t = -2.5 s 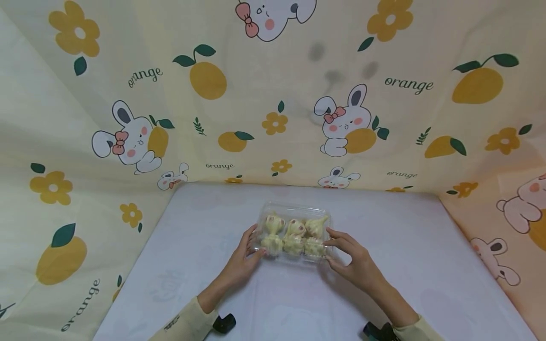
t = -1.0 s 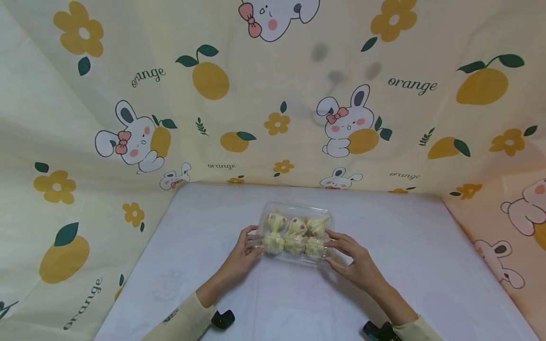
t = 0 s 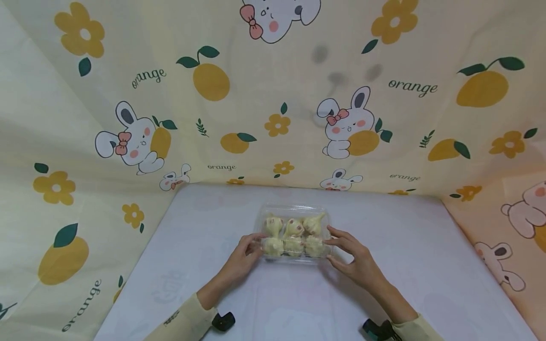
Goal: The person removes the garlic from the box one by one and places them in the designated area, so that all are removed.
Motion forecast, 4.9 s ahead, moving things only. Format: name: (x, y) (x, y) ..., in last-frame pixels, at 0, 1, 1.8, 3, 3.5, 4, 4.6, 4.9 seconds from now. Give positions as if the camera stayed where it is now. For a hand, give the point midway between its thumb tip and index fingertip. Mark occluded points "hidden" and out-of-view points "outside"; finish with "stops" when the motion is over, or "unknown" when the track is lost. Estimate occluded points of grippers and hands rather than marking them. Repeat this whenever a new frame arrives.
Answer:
right hand: (331, 250) (334, 237) (340, 216) (320, 244) (319, 249) stops

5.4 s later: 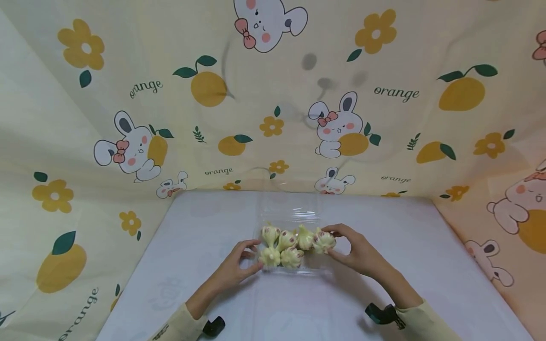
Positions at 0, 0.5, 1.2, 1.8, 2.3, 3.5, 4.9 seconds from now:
garlic bulb: (323, 242) (338, 236) (345, 236) (345, 236) stops
right hand: (329, 241) (346, 236) (351, 235) (352, 233) (354, 230) (319, 241) (312, 242)

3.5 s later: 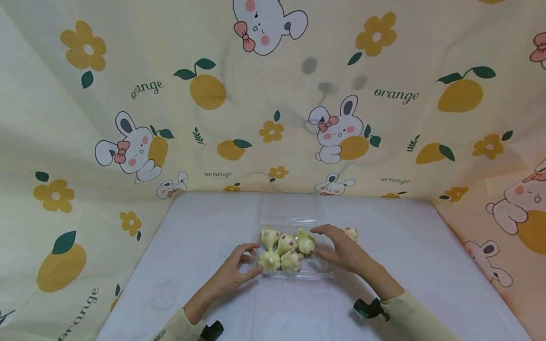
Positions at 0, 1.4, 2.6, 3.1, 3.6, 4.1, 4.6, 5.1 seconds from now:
garlic bulb: (305, 242) (306, 241) (317, 232) (336, 229) (358, 228) (371, 230) (371, 233) (370, 236)
right hand: (319, 242) (312, 243) (322, 234) (343, 231) (365, 230) (378, 232) stops

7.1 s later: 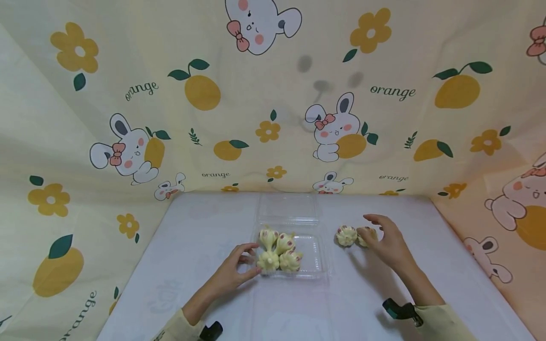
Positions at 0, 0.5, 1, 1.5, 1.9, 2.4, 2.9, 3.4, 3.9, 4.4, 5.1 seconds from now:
garlic bulb: (289, 260) (289, 260) (289, 260) (289, 260) (289, 260) (290, 261) (290, 260) (289, 259) (296, 252) (312, 242) (343, 237)
right hand: (366, 224) (339, 235) (319, 246) (304, 252) (298, 256) (295, 260) (293, 257) (294, 257) (300, 249) (315, 240) (347, 236)

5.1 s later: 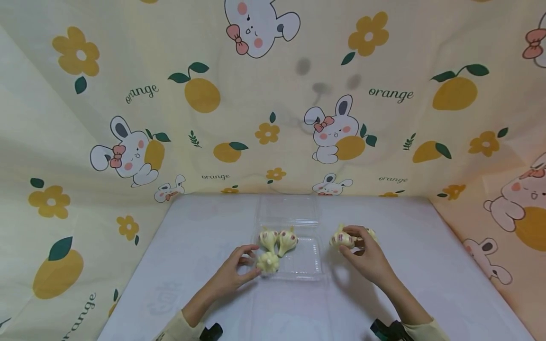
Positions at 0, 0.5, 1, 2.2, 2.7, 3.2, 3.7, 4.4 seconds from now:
garlic bulb: (342, 239) (364, 235) (383, 231) (386, 239) stops
right hand: (346, 237) (369, 234) (389, 228) (393, 235) (395, 231) (381, 224) (346, 228) (300, 239)

